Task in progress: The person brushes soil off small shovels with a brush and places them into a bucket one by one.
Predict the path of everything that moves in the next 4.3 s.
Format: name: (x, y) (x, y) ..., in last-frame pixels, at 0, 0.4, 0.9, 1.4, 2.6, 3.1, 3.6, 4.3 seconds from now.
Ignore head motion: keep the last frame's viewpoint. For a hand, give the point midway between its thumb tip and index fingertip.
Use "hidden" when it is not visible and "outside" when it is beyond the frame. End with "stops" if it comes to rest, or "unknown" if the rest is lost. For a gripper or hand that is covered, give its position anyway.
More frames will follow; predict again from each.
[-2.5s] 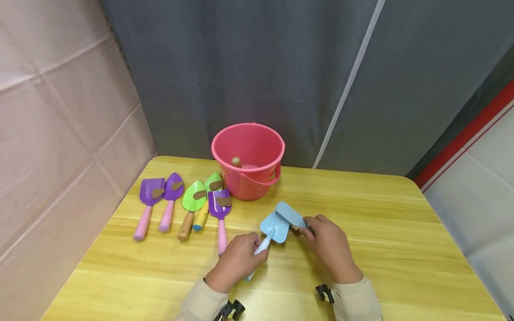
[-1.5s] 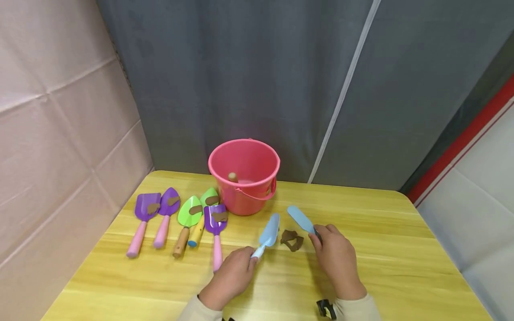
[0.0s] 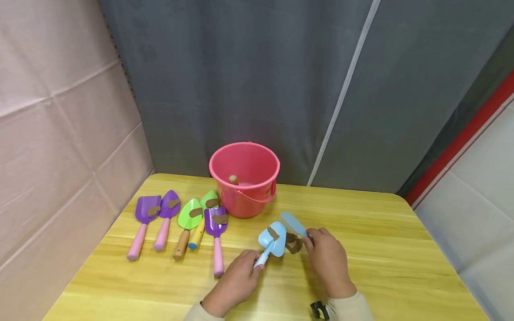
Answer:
light blue brush: (297, 226) (280, 238) (296, 227) (287, 233) (279, 240) (295, 226) (284, 236) (287, 232)
right hand: (302, 238) (291, 244) (301, 240) (297, 243) (292, 245) (301, 239) (294, 244) (296, 242)

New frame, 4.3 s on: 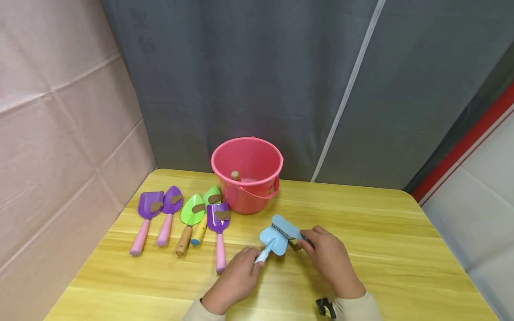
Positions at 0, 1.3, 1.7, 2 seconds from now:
light blue brush: (290, 229) (294, 227) (281, 235) hidden

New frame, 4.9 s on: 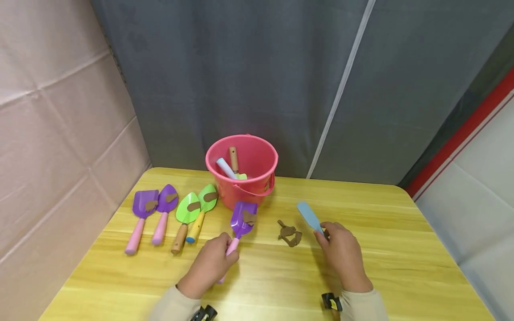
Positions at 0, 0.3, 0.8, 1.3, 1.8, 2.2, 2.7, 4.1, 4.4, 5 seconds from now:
light blue brush: (312, 219) (297, 218) (283, 233) (280, 240) (291, 221) (282, 234) (287, 225) (292, 220) (292, 221) (287, 225)
purple square shovel with pink handle: (239, 234) (261, 234) (266, 244) (263, 245) stops
left hand: (233, 253) (251, 254) (257, 264) (256, 262) (256, 264) (256, 263) (255, 264) stops
right hand: (318, 232) (306, 232) (294, 242) (292, 246) (299, 233) (293, 241) (299, 236) stops

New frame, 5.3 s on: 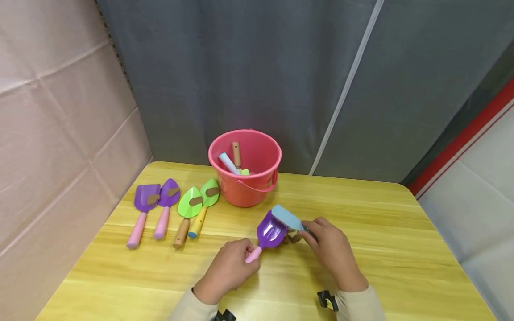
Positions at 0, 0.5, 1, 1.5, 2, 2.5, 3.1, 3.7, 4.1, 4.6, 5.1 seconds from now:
light blue brush: (290, 220) (296, 216) (300, 214) (299, 215) (305, 211) (280, 228) (299, 212) (293, 218) (291, 220) (286, 224) (283, 224)
left hand: (255, 262) (256, 264) (260, 261) (259, 259) (260, 253) (265, 258) (263, 261) stops
right hand: (303, 231) (306, 230) (306, 229) (307, 228) (314, 225) (292, 236) (307, 227) (301, 232) (300, 233) (297, 235) (294, 235)

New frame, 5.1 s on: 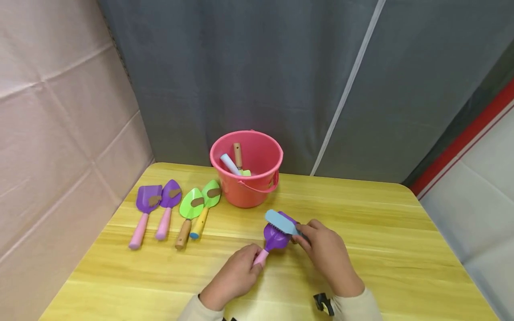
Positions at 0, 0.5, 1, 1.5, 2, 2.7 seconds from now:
purple square shovel with pink handle: (269, 246) (268, 244) (269, 243) (270, 240) (273, 234) hidden
left hand: (264, 264) (263, 262) (263, 260) (265, 256) (268, 251) unknown

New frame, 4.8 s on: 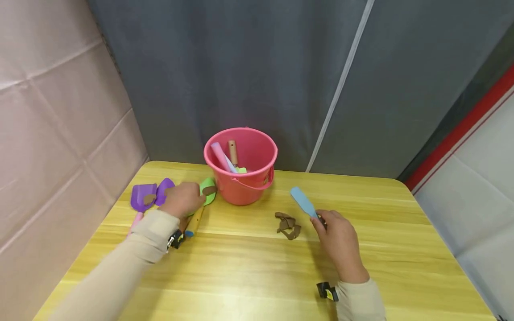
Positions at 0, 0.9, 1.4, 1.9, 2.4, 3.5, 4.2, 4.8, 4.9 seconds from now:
light blue brush: hidden (302, 206) (279, 221) (279, 227) (282, 223) (295, 209) (294, 209) (282, 216) (295, 208)
green shovel with yellow handle: (202, 206) (202, 208) (253, 241) (261, 241) (260, 244) (261, 248) stops

